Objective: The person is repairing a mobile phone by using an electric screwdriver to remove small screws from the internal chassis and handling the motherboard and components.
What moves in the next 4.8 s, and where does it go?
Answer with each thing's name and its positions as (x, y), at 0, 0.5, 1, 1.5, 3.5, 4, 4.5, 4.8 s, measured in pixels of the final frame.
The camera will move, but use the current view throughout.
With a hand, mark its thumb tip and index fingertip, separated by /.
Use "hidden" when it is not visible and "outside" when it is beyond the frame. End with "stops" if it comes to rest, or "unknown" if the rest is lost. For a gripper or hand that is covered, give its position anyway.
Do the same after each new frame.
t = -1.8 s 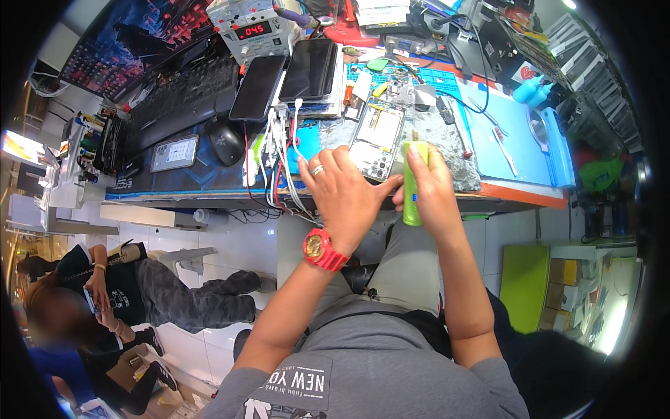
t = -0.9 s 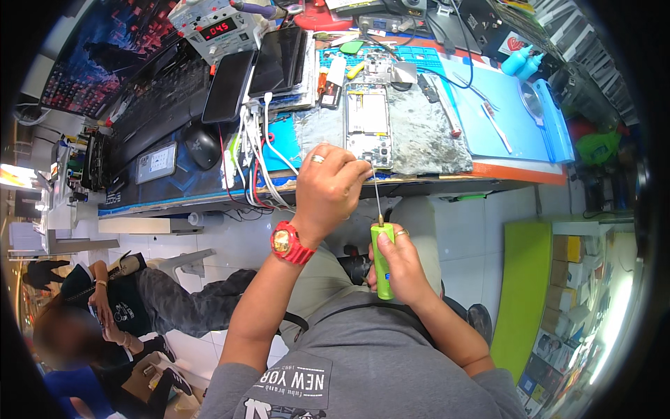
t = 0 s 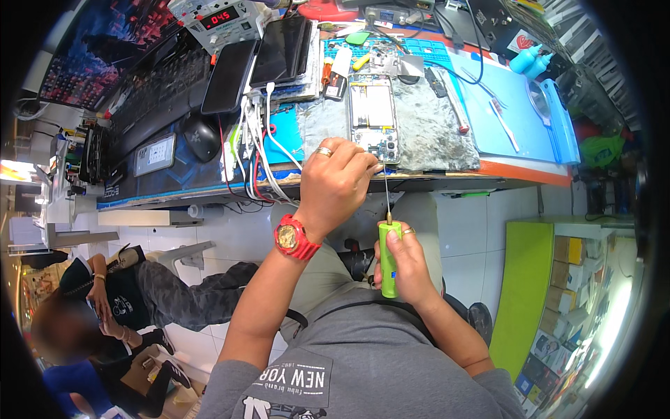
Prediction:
green electric rotary tool with metal shaft: (389, 256) (393, 255) (391, 262) (394, 261) (420, 241) (412, 248) (393, 259) (398, 258)
left hand: (374, 166)/(371, 164) (375, 164)/(370, 165) (372, 165)/(370, 164) (374, 164)/(371, 165) (400, 159)/(387, 154) (392, 164)/(379, 164) (381, 167)/(374, 165) (379, 167)/(372, 163)
right hand: (391, 231)/(378, 231) (394, 229)/(381, 228) (397, 230)/(376, 234) (402, 228)/(378, 232) (431, 211)/(410, 203) (423, 221)/(406, 212) (398, 232)/(382, 228) (403, 229)/(385, 227)

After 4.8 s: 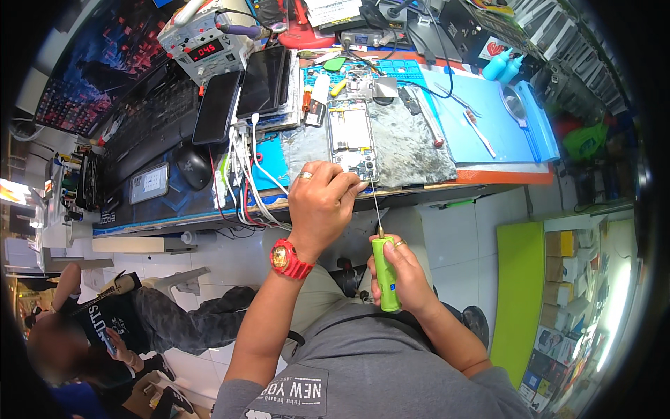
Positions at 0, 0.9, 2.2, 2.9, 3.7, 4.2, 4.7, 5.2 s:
green electric rotary tool with metal shaft: (385, 270) (388, 271) (394, 272) hidden (394, 271) (367, 273) (371, 271) (373, 271)
left hand: (360, 186)/(354, 183) (365, 185)/(355, 184) (367, 185)/(355, 184) (368, 185)/(355, 184) (364, 185)/(353, 183) (346, 188)/(343, 184) stops

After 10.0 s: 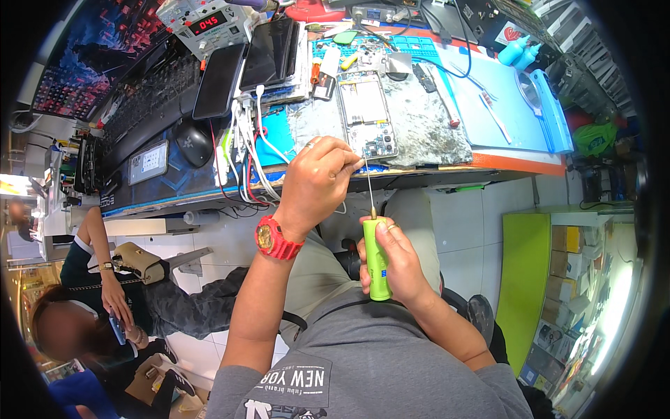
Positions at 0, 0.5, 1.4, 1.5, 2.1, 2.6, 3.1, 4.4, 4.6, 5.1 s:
green electric rotary tool with metal shaft: (377, 256) (378, 255) (375, 256) (374, 256) (371, 257) (371, 257) (372, 256) (401, 257) (405, 259) (421, 250)

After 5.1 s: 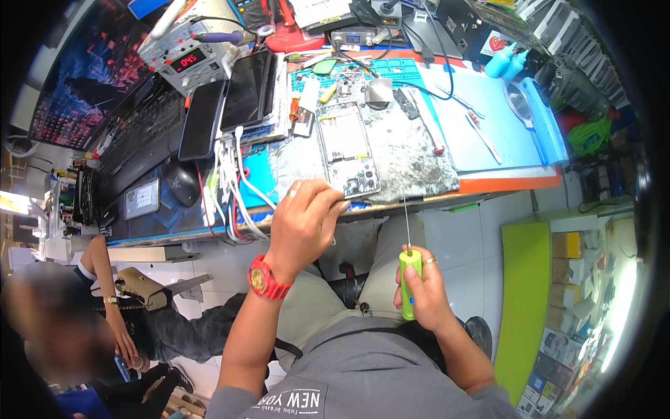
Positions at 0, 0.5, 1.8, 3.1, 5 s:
green electric rotary tool with metal shaft: (410, 282) (410, 275) (409, 307) (419, 302) (428, 274)
left hand: (341, 203)/(337, 199) (340, 218)/(337, 209) (360, 209)/(360, 197) (326, 154)/(366, 142) (372, 208)/(362, 169)
right hand: (405, 268)/(402, 250) (401, 279)/(402, 252) (406, 293)/(399, 276) (417, 288)/(408, 271) (417, 260)/(413, 255)

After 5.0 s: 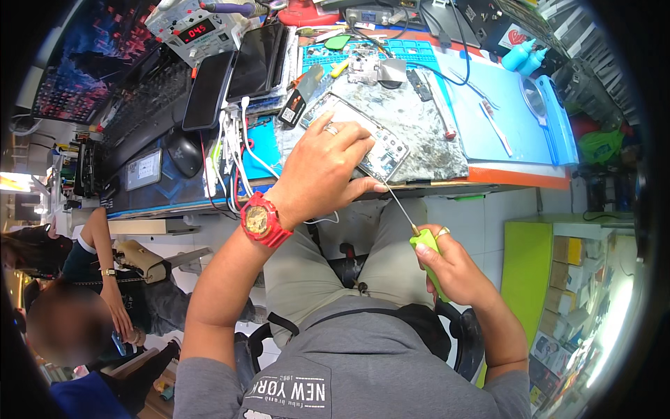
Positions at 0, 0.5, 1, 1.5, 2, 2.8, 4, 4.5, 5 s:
right hand: (420, 244)/(416, 239) (420, 245)/(414, 240) (419, 243)/(413, 239) (419, 240)/(412, 235) (420, 236)/(412, 233) (425, 226)/(416, 226) (442, 225)/(426, 220) (443, 216)/(423, 217) (427, 232)/(409, 228)

